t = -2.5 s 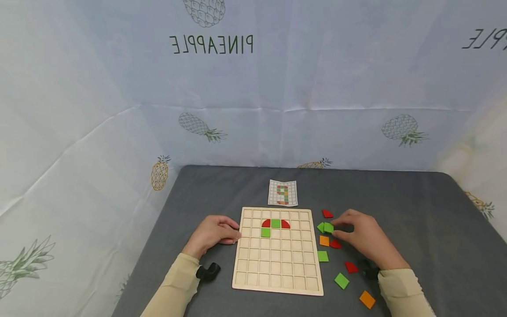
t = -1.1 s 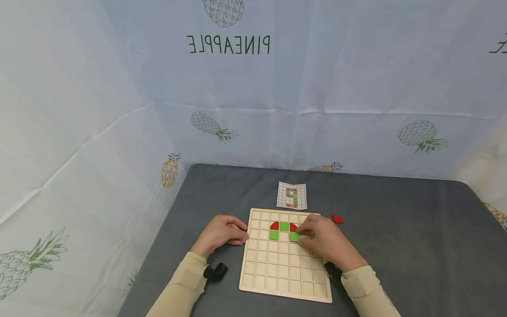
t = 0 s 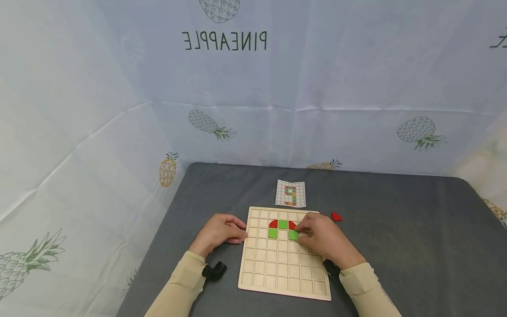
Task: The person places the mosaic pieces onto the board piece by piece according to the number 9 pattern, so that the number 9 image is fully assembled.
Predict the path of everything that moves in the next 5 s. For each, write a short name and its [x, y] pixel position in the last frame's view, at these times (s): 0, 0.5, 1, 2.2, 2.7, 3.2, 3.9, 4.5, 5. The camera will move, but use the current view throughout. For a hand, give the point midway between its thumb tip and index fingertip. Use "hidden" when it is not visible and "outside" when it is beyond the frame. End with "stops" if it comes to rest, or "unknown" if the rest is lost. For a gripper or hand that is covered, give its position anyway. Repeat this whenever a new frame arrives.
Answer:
red quarter-circle tile: [345, 249] [345, 249] [345, 249] [345, 249] [345, 249] [346, 246] [298, 235] [273, 238] [272, 241]
right hand: [297, 239] [299, 236] [321, 236] [351, 257] [348, 256] [348, 253] [300, 240] [275, 244] [274, 248]

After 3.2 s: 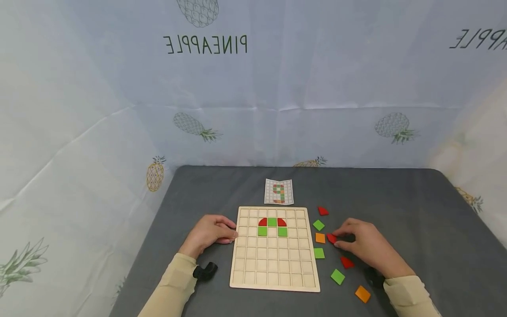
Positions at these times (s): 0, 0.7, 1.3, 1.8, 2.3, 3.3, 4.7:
red quarter-circle tile: [332, 239] [286, 231] [263, 236] [262, 239] stops
right hand: [334, 245] [289, 236] [264, 241] [264, 245] [264, 244] [263, 244] [308, 229]

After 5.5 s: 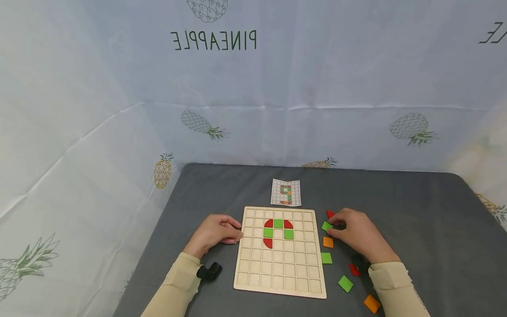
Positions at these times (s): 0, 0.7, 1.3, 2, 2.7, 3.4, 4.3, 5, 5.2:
green square tile: [327, 227] [329, 226] [324, 227] [305, 234] [280, 242] stops
right hand: [329, 232] [332, 232] [328, 232] [308, 239] [284, 247] [283, 247] [283, 246] [289, 243] [310, 239]

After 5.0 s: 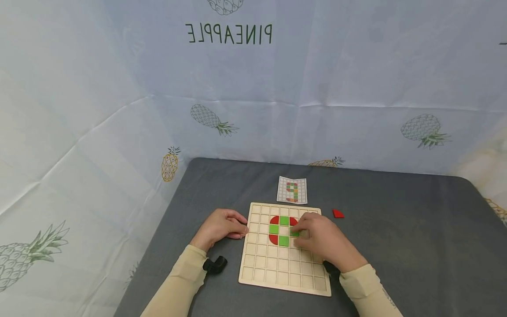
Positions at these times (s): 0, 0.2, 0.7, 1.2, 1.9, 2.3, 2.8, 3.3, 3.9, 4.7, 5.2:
orange square tile: [336, 240] [336, 240] [336, 240] [336, 239] [338, 237] [334, 237] [311, 238] [297, 241] stops
right hand: [296, 240] [316, 237] [336, 246] [335, 245] [338, 243] [334, 244] [314, 242] [299, 245] stops

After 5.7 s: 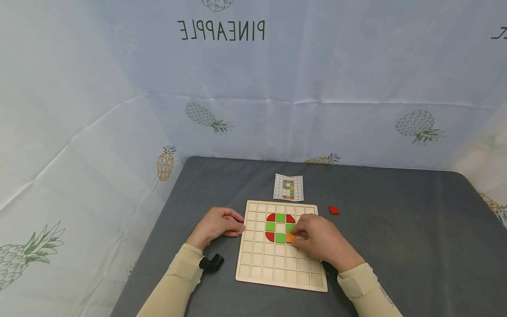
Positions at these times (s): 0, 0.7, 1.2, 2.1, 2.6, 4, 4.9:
green square tile: [329, 254] [329, 254] [329, 254] [329, 254] [328, 253] [298, 245] [292, 250]
right hand: [294, 242] [294, 243] [293, 243] [327, 252] [331, 259] [301, 250] [296, 256]

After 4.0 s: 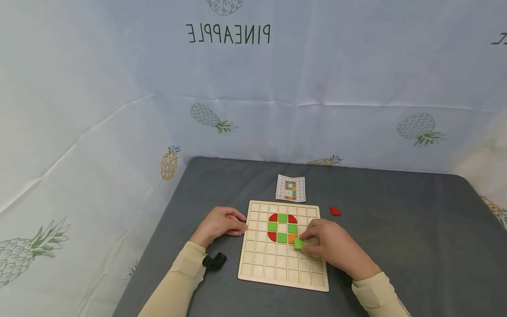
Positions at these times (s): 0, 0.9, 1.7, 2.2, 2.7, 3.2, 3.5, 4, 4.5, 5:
right hand: [303, 249] [297, 254] [298, 255] [298, 254] [298, 255] [298, 255] [298, 255] [297, 255] [298, 254] [324, 260]

